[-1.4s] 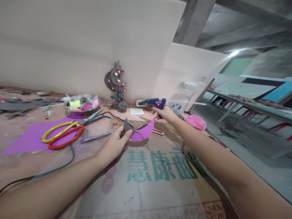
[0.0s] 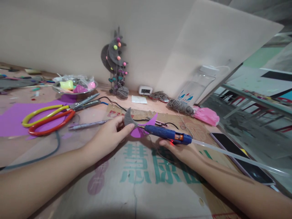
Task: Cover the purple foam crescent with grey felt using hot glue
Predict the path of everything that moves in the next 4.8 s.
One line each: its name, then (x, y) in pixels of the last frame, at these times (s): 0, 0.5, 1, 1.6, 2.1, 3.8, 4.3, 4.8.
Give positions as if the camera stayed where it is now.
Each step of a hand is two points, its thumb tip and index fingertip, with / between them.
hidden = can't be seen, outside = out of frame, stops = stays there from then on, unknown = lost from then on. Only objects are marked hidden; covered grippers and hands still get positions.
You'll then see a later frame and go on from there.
purple foam crescent partly wrapped in grey yarn: (137, 132) (137, 132) (138, 132) (140, 130) (142, 131) (142, 132) (140, 128) (143, 137)
blue hot glue gun: (168, 134) (168, 134) (168, 134) (177, 123) (177, 92) (155, 100) stops
right hand: (158, 139)/(162, 139) (157, 139)/(159, 138) (158, 139)/(162, 137) (167, 126)/(167, 132) (168, 97)/(165, 105) (166, 108)/(168, 108) (156, 146)/(156, 141) (163, 111)/(161, 113)

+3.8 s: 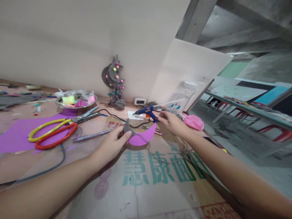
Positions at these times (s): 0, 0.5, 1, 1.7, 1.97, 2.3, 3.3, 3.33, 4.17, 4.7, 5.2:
purple foam crescent partly wrapped in grey yarn: (139, 139) (137, 136) (140, 144) (142, 148) (143, 151) (144, 152) (143, 138) (142, 139) (138, 151) (139, 152) (140, 153)
left hand: (133, 132)/(132, 136) (131, 131)/(131, 133) (134, 135)/(132, 140) (134, 136)/(134, 140) (135, 139)/(136, 142) (136, 139)/(138, 143) (133, 131)/(133, 132) (134, 131)/(134, 132) (136, 135)/(132, 143) (135, 138)/(134, 144) (133, 134)/(129, 140)
right hand: (158, 118)/(160, 117) (151, 150)/(151, 146) (155, 121)/(154, 122) (144, 144)/(139, 138) (142, 141)/(144, 141) (142, 140)/(143, 140) (146, 141)/(147, 141) (146, 143)/(146, 143) (142, 139)/(145, 146) (142, 138)/(145, 146) (147, 131)/(148, 139)

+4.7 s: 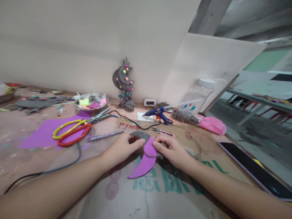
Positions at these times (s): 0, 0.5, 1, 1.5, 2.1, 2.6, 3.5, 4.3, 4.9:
purple foam crescent partly wrapped in grey yarn: (149, 155) (150, 157) (151, 159) (151, 158) (153, 158) (150, 159) (150, 162) (148, 162) (147, 161)
small pink metal thread snips: (163, 133) (163, 133) (158, 131) (160, 133) (165, 140) (157, 142) (152, 146) stops
left hand: (145, 141)/(143, 146) (143, 136)/(138, 142) (143, 138)/(138, 144) (144, 138)/(139, 144) (145, 140)/(142, 149) (144, 139)/(139, 149) (144, 142)/(143, 150) (145, 143)/(141, 151) (144, 142)/(140, 149)
right hand: (152, 141)/(155, 149) (157, 134)/(159, 142) (162, 133)/(157, 130) (164, 135)/(156, 130) (155, 141)/(158, 148) (156, 143)/(153, 144) (155, 148)/(154, 144) (154, 148)/(152, 144) (154, 148)/(151, 145)

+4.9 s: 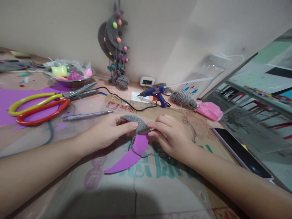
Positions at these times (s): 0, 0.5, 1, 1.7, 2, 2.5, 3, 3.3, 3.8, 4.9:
left hand: (138, 124)/(132, 133) (138, 125)/(135, 135) (139, 126)/(136, 134) stops
right hand: (150, 132)/(146, 128) (154, 130)/(151, 123) (152, 133)/(150, 129) (151, 133)/(150, 130) (153, 133)/(151, 128) (153, 133)/(151, 129) (152, 133)/(149, 130) (154, 131)/(152, 128) (151, 135)/(150, 130) (151, 134)/(149, 130)

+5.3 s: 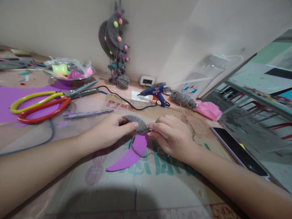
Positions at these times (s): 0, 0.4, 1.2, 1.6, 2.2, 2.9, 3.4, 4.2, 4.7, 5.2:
small pink metal thread snips: (146, 131) (148, 129) (147, 131) (146, 131) (148, 129) (145, 131) (148, 129) (146, 132) (146, 130) (149, 116)
right hand: (150, 132)/(149, 128) (153, 131)/(151, 127) (152, 132)/(150, 128) (151, 133)/(149, 129) (152, 132)/(151, 127) (150, 133)/(149, 128) (152, 131)/(152, 126) (151, 133)/(149, 129) (150, 133)/(149, 130) (157, 116)/(152, 108)

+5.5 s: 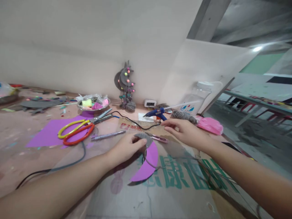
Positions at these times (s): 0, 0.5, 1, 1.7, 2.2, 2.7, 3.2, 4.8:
purple foam crescent partly wrapped in grey yarn: (151, 158) (151, 157) (151, 156) (150, 149) stops
blue hot glue gun: (157, 113) (157, 113) (160, 110) (178, 138) (174, 146) stops
left hand: (148, 140)/(144, 147) (147, 139)/(142, 147) (146, 140)/(143, 147) (143, 133)/(140, 139) (144, 134)/(143, 140) (144, 134)/(142, 142) stops
right hand: (165, 128)/(161, 126) (165, 119)/(165, 115) (157, 116)/(159, 117) (171, 142)/(169, 143) (168, 152)/(171, 154) (165, 153)/(169, 154) (163, 153)/(168, 155) (165, 151)/(167, 152)

